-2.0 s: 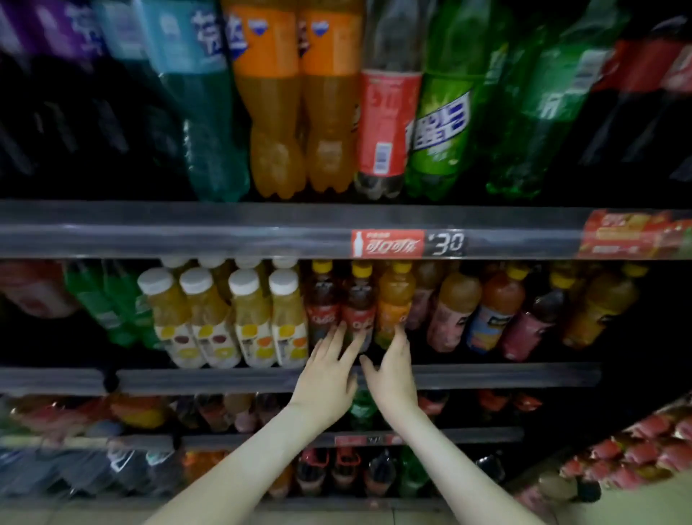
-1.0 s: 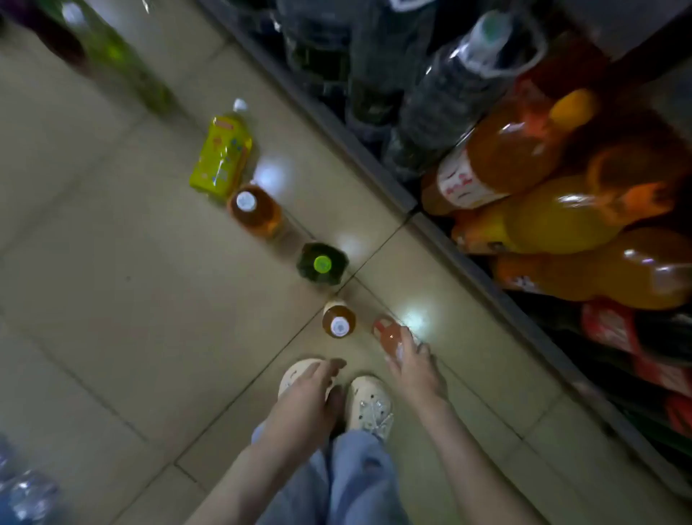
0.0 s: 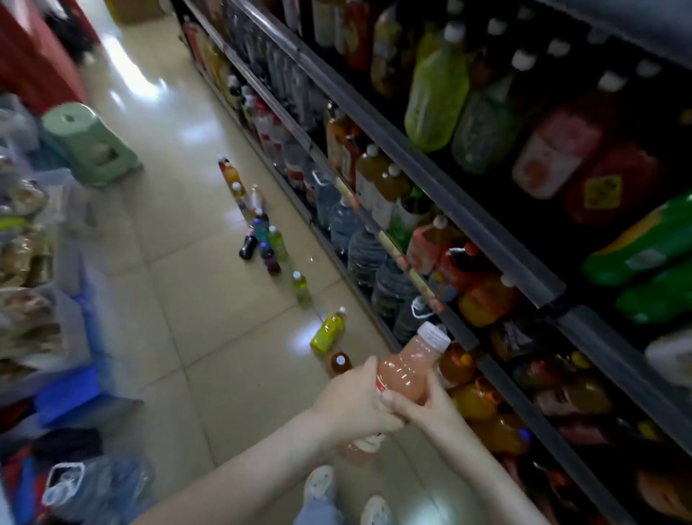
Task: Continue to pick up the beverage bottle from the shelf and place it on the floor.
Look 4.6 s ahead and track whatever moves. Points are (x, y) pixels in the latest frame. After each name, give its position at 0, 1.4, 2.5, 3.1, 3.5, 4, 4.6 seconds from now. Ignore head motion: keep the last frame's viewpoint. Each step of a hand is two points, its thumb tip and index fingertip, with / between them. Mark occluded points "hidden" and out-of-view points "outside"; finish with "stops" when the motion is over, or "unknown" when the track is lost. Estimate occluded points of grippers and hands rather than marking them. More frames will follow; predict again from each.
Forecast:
pink C100 grapefruit drink bottle: (396, 390) outside outside outside outside outside outside
left hand: (403, 417)/(381, 381) (88, 3)/outside outside outside outside outside outside
right hand: (384, 404)/(392, 375) outside outside outside outside outside outside

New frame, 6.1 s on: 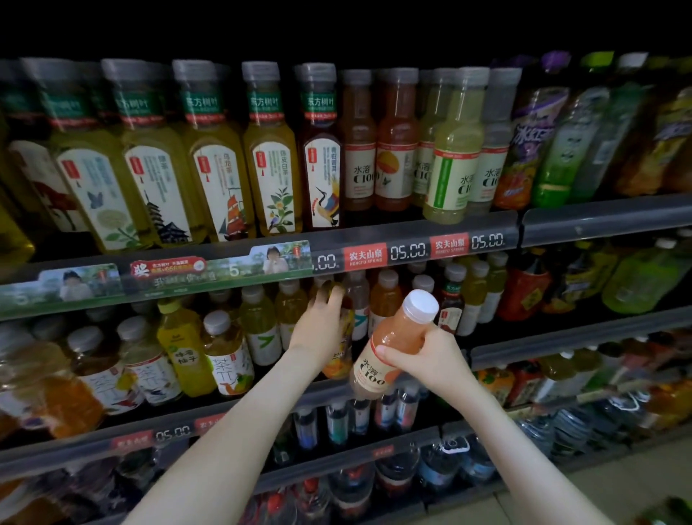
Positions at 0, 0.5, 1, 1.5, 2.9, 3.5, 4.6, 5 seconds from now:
pink C100 grapefruit drink bottle: (390, 346) (471, 204) (378, 160) (367, 156) stops
iced tea bottle with yellow label and cap: (338, 341) (338, 341) (338, 341) (338, 341) (553, 444) outside outside outside
left hand: (338, 315)/(337, 284) (344, 225)/(346, 180) (330, 214)/(309, 148) (312, 295)/(306, 263) (572, 514)/(533, 457) outside (669, 153)/(629, 141) (677, 197)/(662, 172)
right hand: (377, 350)/(389, 333) (438, 225)/(474, 192) (360, 144)/(391, 116) (359, 269)/(360, 255) (525, 467)/(538, 437) outside (685, 144)/outside outside

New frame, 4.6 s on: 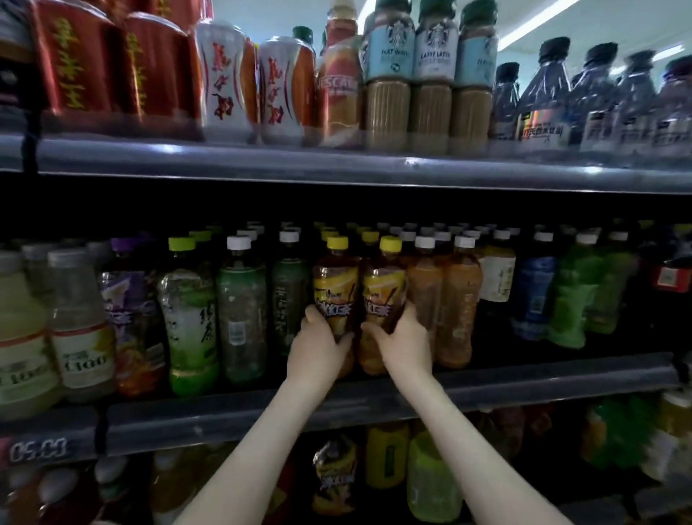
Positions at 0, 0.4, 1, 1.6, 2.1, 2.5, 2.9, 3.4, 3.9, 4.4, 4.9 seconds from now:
large dark drink bottle with red label: (270, 475) (270, 475) (270, 475) (270, 475) (270, 475) (274, 479) outside outside outside (653, 496) (578, 447)
left hand: (351, 329)/(318, 311) (350, 387)/(334, 353) outside outside (264, 516)/(245, 451) (258, 495)/(253, 447) outside/(253, 486) outside outside (674, 521)/(625, 449) (618, 471)/(566, 427)
right hand: (363, 321)/(391, 303) (383, 398)/(388, 353) outside outside outside/(293, 465) (262, 467)/(279, 425) (246, 519)/(257, 505) outside outside (671, 520)/(669, 459) (605, 466)/(595, 420)

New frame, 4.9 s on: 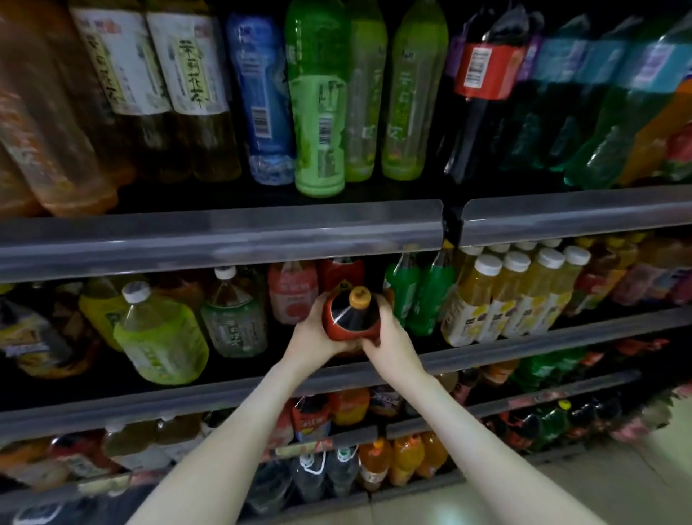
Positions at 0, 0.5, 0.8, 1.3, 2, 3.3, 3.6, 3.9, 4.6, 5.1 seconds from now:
large lime-green drink bottle with white cap: (160, 336) (160, 336) (160, 336) (166, 332) (166, 365) outside outside outside outside outside
left hand: (365, 343)/(339, 296) (342, 311)/(321, 296) (334, 350)/(305, 318) (170, 345)/(118, 300) (144, 367)/(133, 342) outside outside outside outside outside
right hand: (360, 337)/(372, 289) (369, 327)/(376, 270) (348, 368)/(354, 315) (224, 356)/(242, 295) (127, 394)/(146, 323) outside outside outside outside outside

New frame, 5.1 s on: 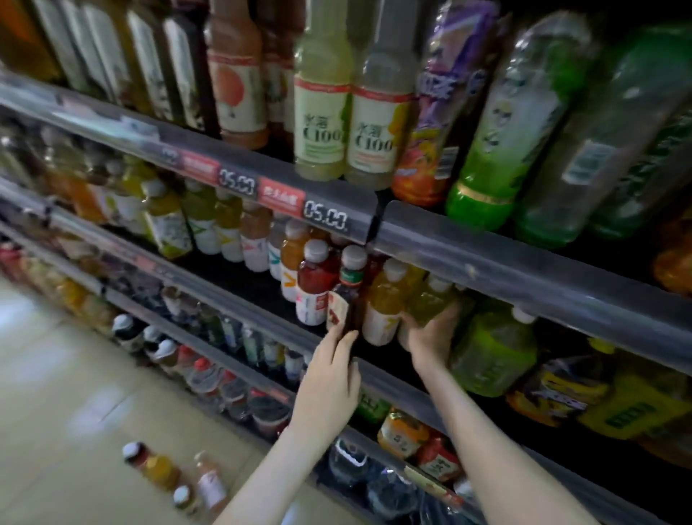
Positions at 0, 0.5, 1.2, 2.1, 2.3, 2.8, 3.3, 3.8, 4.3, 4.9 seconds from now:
yellow-green vitamin water bottle with white label: (426, 308) (428, 424) outside (31, 129) (48, 88) (152, 227) (187, 241) (177, 226) (48, 173) (48, 173)
Tea Pi bottle with white and green label: (166, 220) (166, 220) (166, 220) (166, 220) (166, 220) (168, 217) (172, 238) (112, 239) (108, 231) (162, 196)
left hand: (355, 364)/(355, 332) (420, 465)/(399, 393) outside outside outside (127, 200)/(133, 165) (126, 209)/(137, 195) (58, 194)/(66, 185) (41, 166)/(41, 159) (27, 106)/(39, 84)
right hand: (400, 311)/(449, 294) (403, 454)/(460, 396) outside outside/(63, 123) (4, 111)/(64, 77) (126, 242)/(170, 222) (166, 249)/(206, 238) (163, 235)/(184, 232) (5, 223)/(69, 188) (12, 171)/(80, 162)

